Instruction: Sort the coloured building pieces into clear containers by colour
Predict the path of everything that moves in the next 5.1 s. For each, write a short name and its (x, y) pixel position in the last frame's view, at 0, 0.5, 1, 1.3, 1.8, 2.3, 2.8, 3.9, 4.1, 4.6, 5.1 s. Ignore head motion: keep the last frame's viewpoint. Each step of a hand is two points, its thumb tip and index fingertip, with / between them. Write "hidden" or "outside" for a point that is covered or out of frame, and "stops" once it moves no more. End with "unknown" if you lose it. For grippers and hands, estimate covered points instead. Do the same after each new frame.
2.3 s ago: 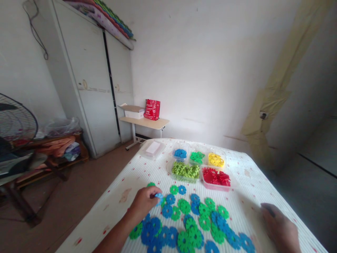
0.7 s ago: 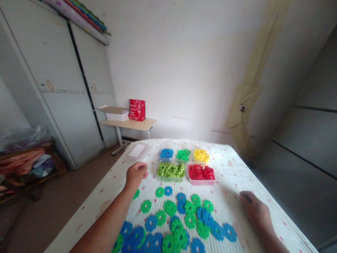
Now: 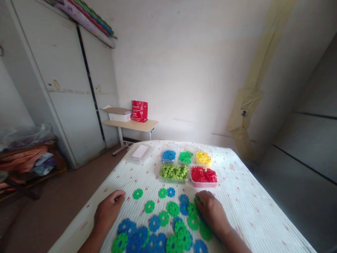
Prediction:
green snowflake discs: (197, 201) (199, 202) (193, 210) (190, 174) hidden hidden hidden hidden hidden hidden hidden
blue snowflake discs: (171, 192) (171, 192) (171, 192) (171, 192) (171, 192) (173, 193) (175, 194) (183, 203) (181, 189) hidden hidden
left hand: (122, 196)/(125, 196) (123, 196)/(125, 195) (123, 196)/(125, 196) (123, 196)/(125, 196) (133, 195)/(137, 194) (170, 193)/(175, 190) (172, 195)/(175, 193) (182, 208)/(184, 204) (181, 187)/(180, 185) unknown
right hand: (200, 200)/(196, 200) (201, 204)/(195, 201) (197, 214)/(192, 210) (192, 174)/(190, 174) (223, 182)/(222, 181) (238, 203)/(237, 205) (237, 203)/(237, 205) (237, 204)/(236, 206) (237, 204)/(236, 206) (237, 204)/(236, 206) (213, 209)/(209, 205)

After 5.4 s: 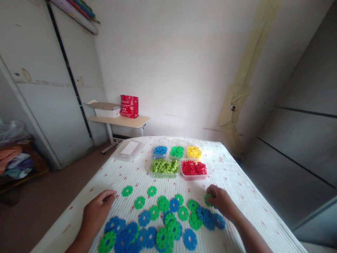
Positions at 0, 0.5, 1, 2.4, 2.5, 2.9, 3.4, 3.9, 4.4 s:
green snowflake discs: (209, 200) (194, 205) (186, 160) hidden hidden hidden hidden hidden hidden
green snowflake disc: (152, 191) (152, 191) (152, 191) (152, 191) (152, 191) (152, 191) (145, 184) hidden hidden
green snowflake disc: (127, 190) (127, 190) (127, 190) (127, 190) (127, 190) (127, 191) (127, 191) (127, 192) (143, 181)
left hand: (114, 195)/(115, 194) (114, 195)/(115, 195) (114, 195)/(115, 195) (115, 195)/(116, 194) (114, 195)/(116, 195) (143, 193)/(146, 189) (141, 186)/(145, 187) (124, 192)/(125, 191) (143, 181)/(144, 181)
right hand: (209, 199)/(206, 197) (199, 208)/(193, 203) (186, 164)/(186, 162) (257, 189)/(252, 176) (247, 193)/(241, 185) (228, 196)/(225, 195) stops

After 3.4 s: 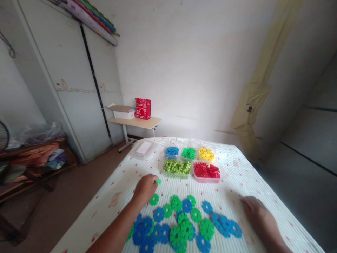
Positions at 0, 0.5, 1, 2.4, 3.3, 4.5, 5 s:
green snowflake disc: (142, 188) (142, 188) (157, 179) hidden hidden hidden hidden
blue snowflake discs: (207, 207) (207, 207) (207, 207) (192, 201) hidden hidden hidden
green snowflake discs: (154, 200) (154, 200) (154, 200) (154, 200) (154, 200) hidden (175, 202)
left hand: (155, 184)/(158, 185) (140, 188)/(141, 187) (157, 179)/(158, 179) (131, 188)/(131, 187) (133, 189)/(134, 188) unknown
right hand: (244, 203)/(240, 202) (244, 203)/(240, 203) (243, 203)/(240, 203) (195, 206)/(187, 199) (194, 156)/(192, 156) (243, 199)/(241, 199) (244, 200)/(241, 199)

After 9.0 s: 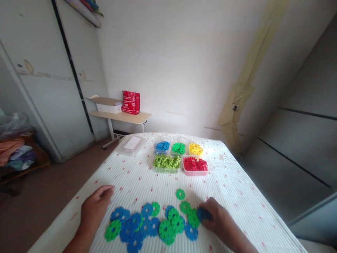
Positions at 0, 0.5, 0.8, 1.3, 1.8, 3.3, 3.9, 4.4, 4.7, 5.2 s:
blue snowflake discs: (203, 214) (209, 216) (207, 217) (209, 217) (173, 144) hidden hidden hidden hidden hidden
green snowflake discs: (180, 194) (180, 194) (180, 194) (180, 194) (180, 194) (186, 208) (181, 182) hidden hidden hidden
green snowflake discs: hidden (204, 210) (204, 210) (204, 210) (204, 210) (204, 210) (204, 210) (204, 210) (206, 211) (196, 218)
left hand: (113, 190)/(113, 189) (113, 190)/(113, 188) (112, 190)/(113, 189) (112, 190)/(113, 188) (112, 189)/(113, 189) (181, 210)/(186, 213) (183, 183)/(181, 182) (162, 157)/(160, 157) (115, 192)/(114, 192) (113, 194)/(113, 193)
right hand: (208, 220)/(200, 213) (217, 221)/(209, 210) (214, 221)/(208, 213) (213, 222)/(207, 218) (173, 152)/(174, 149) (219, 197)/(217, 200) (219, 198)/(216, 200) (216, 201)/(212, 201) (209, 214)/(205, 211) (202, 228)/(191, 219)

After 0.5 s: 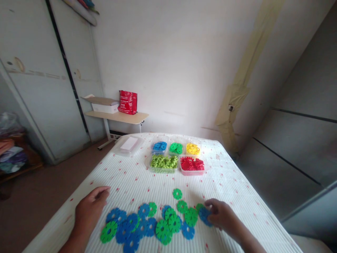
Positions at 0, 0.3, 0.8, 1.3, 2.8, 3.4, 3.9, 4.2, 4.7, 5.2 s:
blue snowflake discs: (206, 215) (204, 216) (206, 216) (170, 144) hidden hidden hidden hidden hidden hidden
green snowflake discs: (177, 193) (177, 193) (177, 193) (177, 193) (183, 207) (178, 182) hidden hidden hidden hidden
green snowflake discs: (200, 208) (200, 208) (200, 208) (200, 208) (200, 208) (200, 208) (200, 208) (203, 210) (193, 217) (192, 217)
left hand: (109, 191)/(109, 189) (108, 191)/(109, 190) (108, 191)/(109, 189) (108, 190)/(110, 190) (178, 209)/(183, 213) (180, 183)/(178, 182) (159, 157)/(158, 157) (112, 193)/(110, 193) (109, 195)/(109, 194) (109, 195)/(109, 195)
right hand: (213, 219)/(205, 209) (210, 219)/(204, 212) (209, 220)/(204, 217) (170, 152)/(171, 149) (216, 196)/(213, 199) (216, 197)/(213, 199) (212, 200)/(208, 200) (205, 213)/(202, 210) (198, 227)/(188, 218) (198, 225)/(191, 217)

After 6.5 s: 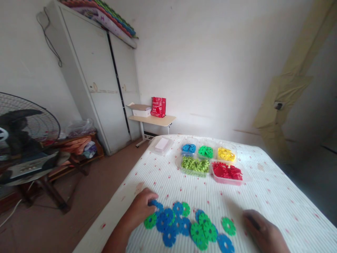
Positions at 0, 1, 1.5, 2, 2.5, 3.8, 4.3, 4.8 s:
blue snowflake discs: (154, 205) (157, 211) (152, 199) (156, 196) (164, 202) (164, 202) (175, 166) hidden
left hand: (153, 207)/(158, 201) (150, 223)/(161, 212) (157, 206)/(158, 202) (157, 204)/(162, 193) (161, 207)/(169, 187) (162, 208)/(168, 200) (178, 160)/(178, 159) (174, 155)/(174, 153)

